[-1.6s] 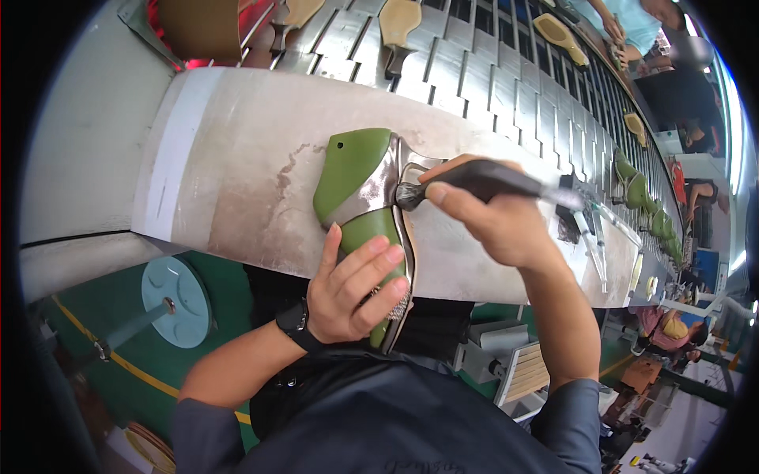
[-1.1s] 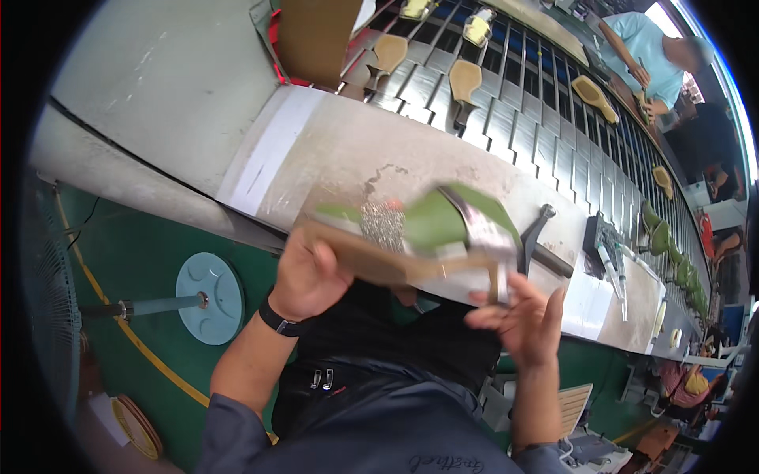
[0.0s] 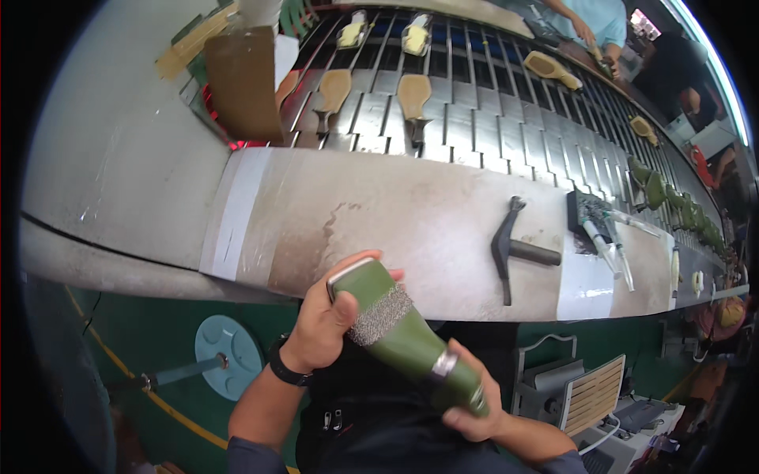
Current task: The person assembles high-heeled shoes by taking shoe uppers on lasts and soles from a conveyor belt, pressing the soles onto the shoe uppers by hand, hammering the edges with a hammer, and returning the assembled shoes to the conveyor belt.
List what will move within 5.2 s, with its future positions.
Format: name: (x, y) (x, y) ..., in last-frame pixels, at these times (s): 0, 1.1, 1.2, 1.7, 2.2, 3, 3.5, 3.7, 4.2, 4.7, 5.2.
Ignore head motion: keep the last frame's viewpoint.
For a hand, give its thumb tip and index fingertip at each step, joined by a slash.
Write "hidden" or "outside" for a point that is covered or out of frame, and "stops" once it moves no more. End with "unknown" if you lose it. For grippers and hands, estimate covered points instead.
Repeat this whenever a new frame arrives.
heeled shoe on green last: (406, 337) (521, 120) stops
tan sole with heel: (414, 104) (437, 116) (438, 119) (442, 122) (430, 128) (439, 188) (431, 180) (428, 176) (423, 179) (431, 215) (452, 329)
shoe upper on green last: (416, 36) (416, 36) (416, 36) (412, 30) (394, 50) (313, 204) (309, 208) (310, 207) (302, 208) (250, 197) (265, 212)
left hand: (358, 307)/(377, 261) (372, 216)/(365, 186) (379, 189)/(371, 159) (422, 47)/(384, 26) (388, 77)/(363, 48) (285, 258)/(259, 231) (285, 260)/(260, 237) (284, 264)/(259, 240) (267, 266)/(243, 246) (225, 184)/(214, 151) (237, 155)/(254, 125)
right hand: (444, 404)/(448, 344) (452, 125)/(451, 119) (458, 131)/(453, 124) (436, 162)/(438, 151) (426, 163)/(429, 152) (431, 249)/(449, 233) (412, 210)/(439, 247) (410, 211)/(439, 245) (414, 218)/(426, 232) (442, 291)/(444, 268) (441, 341)/(432, 333)

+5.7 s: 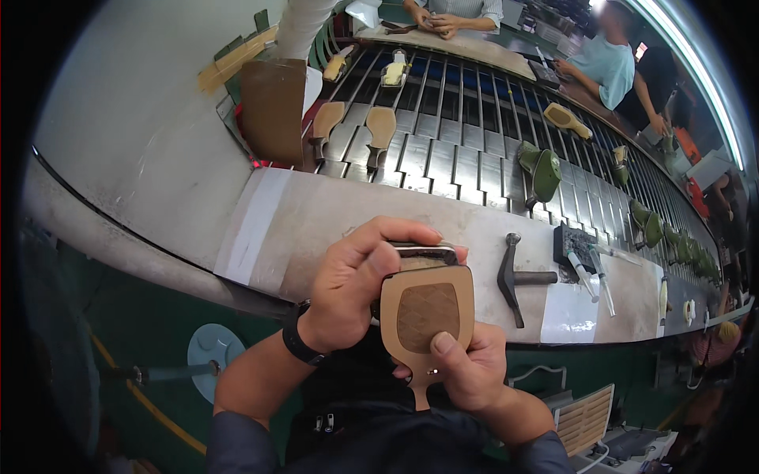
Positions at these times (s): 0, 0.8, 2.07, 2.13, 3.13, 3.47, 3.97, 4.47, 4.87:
tan sole with heel: (427, 326) (408, 323) (437, 267) (436, 267) (356, 356) (330, 359) (292, 329) (284, 317) (289, 314)
shoe upper on green last: (417, 255) (383, 271) (384, 274) (382, 275) (342, 311) (334, 308) (318, 295) (312, 287) (319, 283)
left hand: (402, 262)/(427, 228) (404, 343)/(417, 256) (380, 184)/(432, 175) (379, 186)/(427, 173) (307, 320)/(321, 305) (313, 314)/(288, 299) (282, 284)/(262, 259) (257, 266)/(242, 247) (266, 264)/(250, 244)
right hand: (431, 335)/(407, 337) (420, 343)/(396, 347) (463, 253)/(424, 265) (459, 252)/(424, 263) (363, 374)/(359, 367) (334, 375)/(353, 376) (321, 348)/(329, 336) (323, 325)/(343, 331) (331, 332)/(349, 333)

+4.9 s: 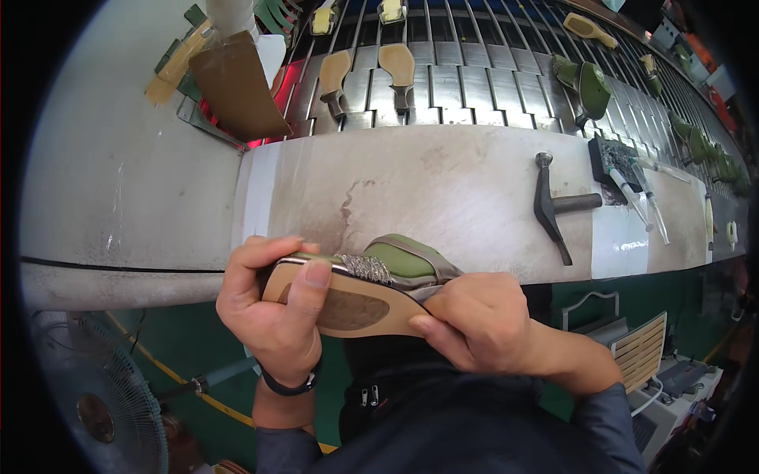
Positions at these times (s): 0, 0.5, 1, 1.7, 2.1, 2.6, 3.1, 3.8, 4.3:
tan sole with heel: (362, 310) (388, 310) (466, 249) (427, 311) (416, 308) (433, 274) (449, 257) (449, 262) (438, 256)
shoe upper on green last: (389, 264) (419, 268) (442, 272) (394, 283) (389, 280) (404, 269) (421, 261) (421, 262) (413, 262)
left hand: (319, 260)/(293, 241) (370, 254)/(340, 226) (325, 233)/(392, 208) (329, 233)/(418, 219) (333, 250)/(420, 224) (403, 154)/(434, 162) (419, 142)/(436, 149) (423, 141)/(434, 149) (419, 143)/(428, 151)
right hand: (413, 315)/(433, 311) (433, 296)/(463, 260) (558, 257)/(536, 227) (439, 298)/(437, 278) (423, 284)/(418, 263) (426, 212)/(420, 189) (428, 217)/(462, 229) (418, 225)/(460, 228) (426, 264)/(452, 240)

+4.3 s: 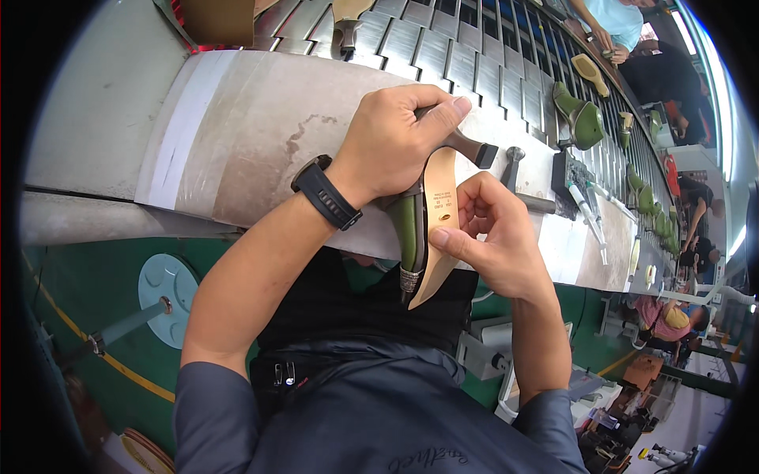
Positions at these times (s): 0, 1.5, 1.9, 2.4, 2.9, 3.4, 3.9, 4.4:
black cobbler's hammer: (524, 199) (524, 199) (524, 199) (524, 199) (524, 199) (524, 199) (492, 252) (541, 212)
tan sole with heel: (440, 223) (413, 237) (406, 237) (389, 248) (394, 249) (443, 215) (464, 201) (455, 201)
shoe upper on green last: (409, 223) (415, 197) (410, 197) (401, 200) (402, 194) (421, 183) (440, 184) (437, 189)
left hand: (465, 104)/(455, 115) (390, 269)/(389, 200) (391, 268)/(388, 204) (392, 269)/(391, 215) (400, 264)/(396, 203) (415, 222)/(411, 148) (446, 221)/(474, 127) (431, 222)/(470, 130)
right hand: (428, 228)/(453, 210) (434, 226)/(446, 163) (421, 231)/(436, 162) (404, 250)/(407, 175) (407, 229)/(416, 167) (529, 205)/(526, 178) (483, 229)/(486, 194) (491, 203)/(488, 176)

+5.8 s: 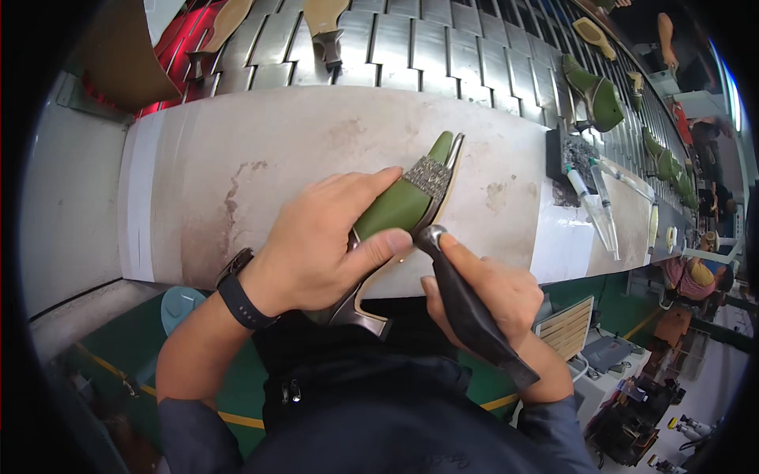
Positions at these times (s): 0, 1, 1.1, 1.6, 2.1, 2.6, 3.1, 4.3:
black cobbler's hammer: (468, 308) (437, 330) (451, 323) (585, 211) (555, 176) hidden hidden (368, 311)
tan sole with heel: (401, 257) (402, 250) (402, 250) (428, 215) (421, 219) (466, 296) (365, 361) (328, 229)
shoe upper on green last: (391, 213) (387, 211) (387, 209) (402, 206) (358, 208) (391, 285) (303, 324) (288, 228)
left hand: (395, 238)/(401, 155) (385, 219)/(385, 170) (384, 218)/(385, 170) (421, 236)/(412, 162) (434, 255)/(423, 27) (447, 288)/(502, 203) (400, 385)/(334, 422) (330, 299)/(320, 284)
right hand: (430, 277)/(441, 236) (384, 307)/(382, 266) (382, 305)/(382, 264) (471, 185)/(462, 170) (483, 135)/(483, 158) (477, 431)/(503, 366) (433, 433)/(412, 394) (380, 325)/(365, 285)

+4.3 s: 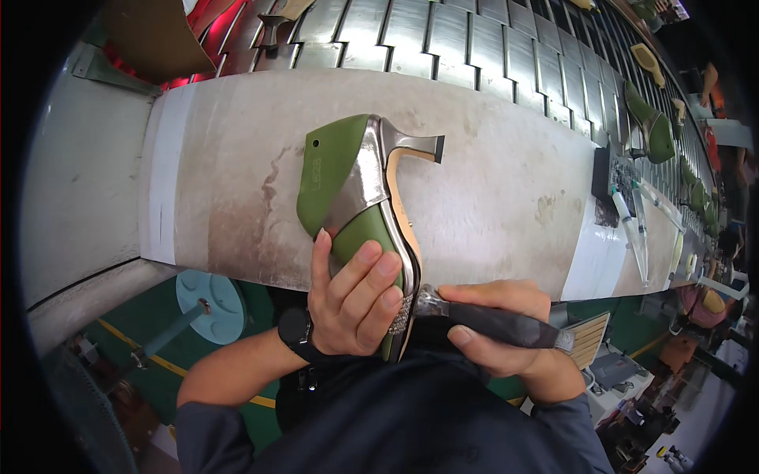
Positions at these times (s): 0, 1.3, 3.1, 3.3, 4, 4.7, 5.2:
black cobbler's hammer: (496, 324) (469, 403) (476, 148) (472, 135) (483, 311) (488, 326) (461, 384)
tan sole with heel: (406, 225) hidden (413, 236) (409, 237) (391, 228) (390, 230) (382, 226)
shoe upper on green last: (362, 219) hidden (365, 221) (356, 216) (345, 218) (342, 220) (334, 219)
right hand: (449, 327)/(442, 287) (425, 389)/(414, 361) (426, 206)/(425, 190) (419, 202)/(419, 188) (434, 312)/(429, 269) (433, 312)/(432, 270) (409, 370)/(399, 336)

